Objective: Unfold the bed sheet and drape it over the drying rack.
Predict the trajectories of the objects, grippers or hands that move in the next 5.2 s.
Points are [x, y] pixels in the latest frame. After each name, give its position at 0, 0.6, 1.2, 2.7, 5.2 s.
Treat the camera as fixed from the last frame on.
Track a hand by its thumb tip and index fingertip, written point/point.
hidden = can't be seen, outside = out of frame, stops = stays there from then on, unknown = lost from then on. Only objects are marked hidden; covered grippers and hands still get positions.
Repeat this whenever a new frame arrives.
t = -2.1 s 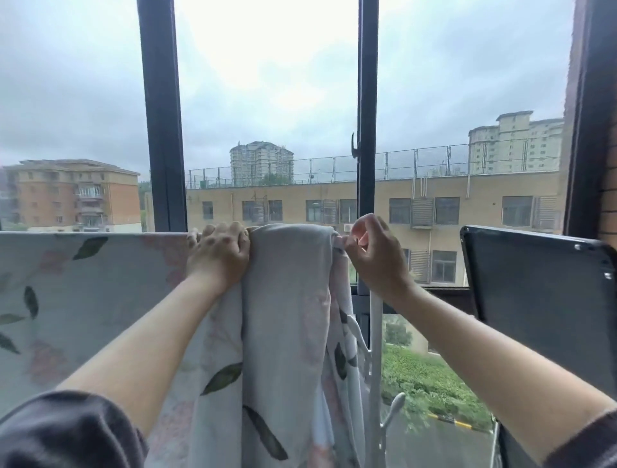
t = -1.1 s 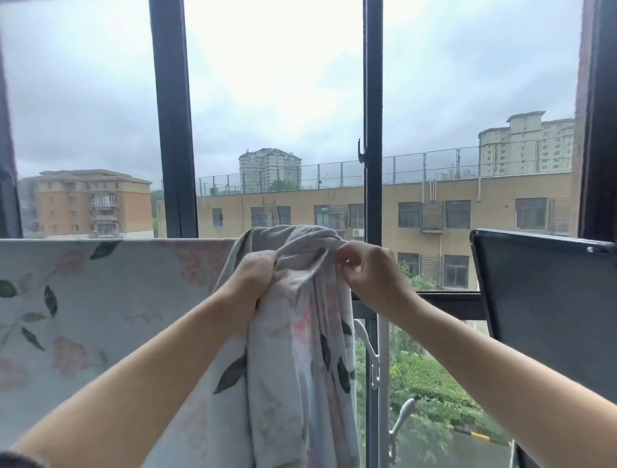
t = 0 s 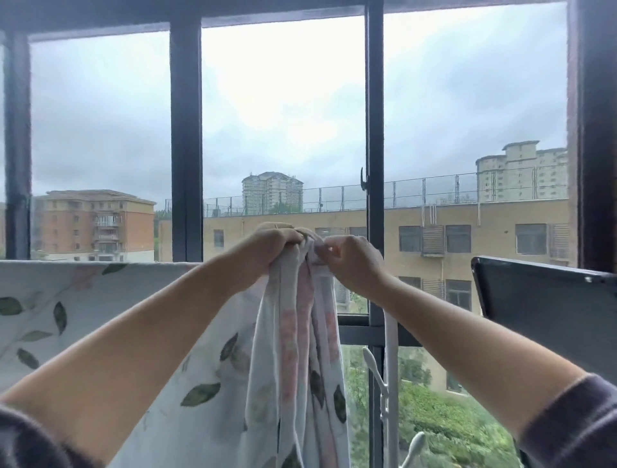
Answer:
floral bed sheet: [231, 367] [233, 363] [246, 375] [326, 390] [278, 373]
left hand: [300, 237]/[312, 246] [245, 261]/[243, 271] [260, 262]/[248, 273] [367, 268]/[355, 274] [251, 249]/[249, 260]
right hand: [315, 242]/[327, 262] [321, 262]/[316, 273] [390, 246]/[378, 255] [486, 308]/[482, 312] [356, 269]/[352, 260]

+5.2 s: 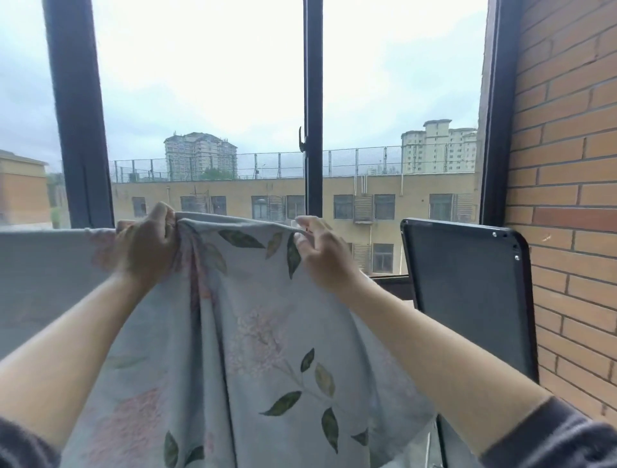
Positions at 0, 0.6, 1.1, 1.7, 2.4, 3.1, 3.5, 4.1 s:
floral bed sheet: [212, 347] [174, 342] [174, 338] [125, 343] [154, 344] [219, 343] [248, 353] [276, 344]
left hand: [171, 211]/[169, 225] [161, 211]/[165, 225] [175, 209]/[175, 229] [46, 213]/[50, 239] [137, 222]/[129, 242] [224, 222]/[218, 241] [226, 217]/[218, 244] [238, 233]/[224, 246]
right hand: [296, 231]/[292, 221] [304, 243]/[325, 255] [242, 218]/[255, 234] [251, 213]/[263, 238] [356, 279]/[360, 286] [417, 284]/[408, 292] [474, 321]/[476, 328] [494, 279]/[474, 275]

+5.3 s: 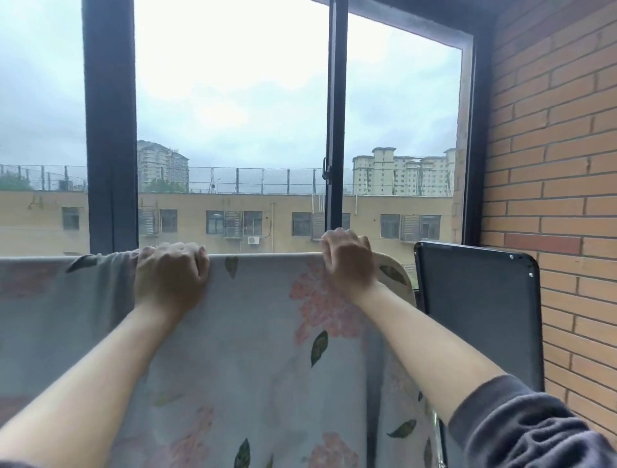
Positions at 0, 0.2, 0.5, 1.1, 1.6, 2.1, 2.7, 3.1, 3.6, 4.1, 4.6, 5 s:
floral bed sheet: [231, 362] [228, 364] [217, 363] [180, 365] [93, 375] [50, 401] [12, 399] [2, 396] outside outside outside outside
left hand: [201, 248]/[188, 272] [209, 251]/[198, 272] [167, 252]/[156, 274] [122, 249]/[116, 272] [2, 252]/outside outside outside outside outside outside outside outside
right hand: [326, 238]/[326, 250] [254, 247]/[264, 265] [251, 246]/[261, 268] [224, 242]/[236, 258] [183, 241]/[202, 269] [144, 247]/[164, 263] [62, 243]/[89, 254] [53, 251]/[81, 275] [46, 245]/[74, 263] outside outside outside

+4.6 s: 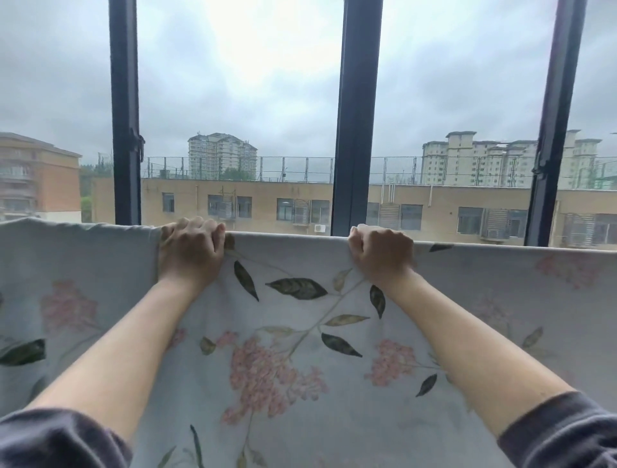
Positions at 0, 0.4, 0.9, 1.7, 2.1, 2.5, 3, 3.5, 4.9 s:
floral bed sheet: [304, 352] [272, 350] [258, 358] [243, 364] [217, 357] [205, 357] [222, 382] [218, 390] [247, 364]
left hand: [218, 226]/[211, 241] [192, 230]/[186, 244] [152, 234]/[151, 244] [74, 222]/[82, 237] outside outside outside outside outside
right hand: [356, 228]/[363, 247] [266, 226]/[278, 254] [207, 222]/[223, 241] [180, 223]/[201, 244] [46, 219]/[70, 234] [49, 212]/[61, 231] [2, 239]/[37, 221] outside/[32, 230] [107, 216]/[133, 239]

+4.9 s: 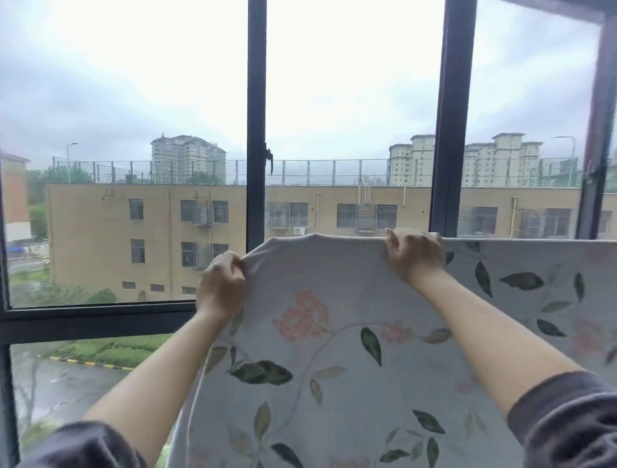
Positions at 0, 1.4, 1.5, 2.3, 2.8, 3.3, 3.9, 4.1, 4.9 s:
floral bed sheet: [395, 357] [361, 411] [361, 411] outside outside [409, 451] [424, 459] [428, 458] [416, 404]
left hand: [234, 260]/[242, 268] outside outside outside outside outside outside outside outside
right hand: [389, 229]/[396, 247] outside outside outside outside outside outside outside outside

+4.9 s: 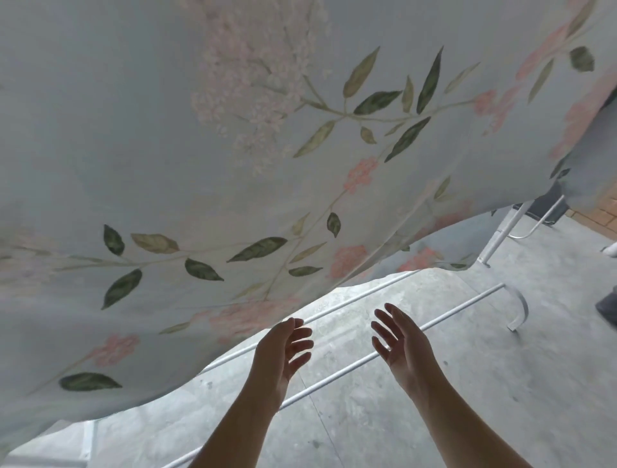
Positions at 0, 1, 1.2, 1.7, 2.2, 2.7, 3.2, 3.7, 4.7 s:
floral bed sheet: [270, 164] [270, 164] [270, 164] [270, 164] [270, 164] [485, 150] [484, 143] [496, 133] [491, 137]
left hand: [295, 322]/[305, 326] outside outside outside [551, 228]/[551, 225] [486, 203]/[482, 199] [466, 231]/[469, 232] [513, 217]/[491, 205] [472, 231]/[460, 222]
right hand: [386, 304]/[381, 306] outside outside outside [583, 198]/[567, 200] [545, 179]/[534, 179] [530, 215]/[518, 212] [576, 189]/[565, 188] [552, 210]/[533, 211]

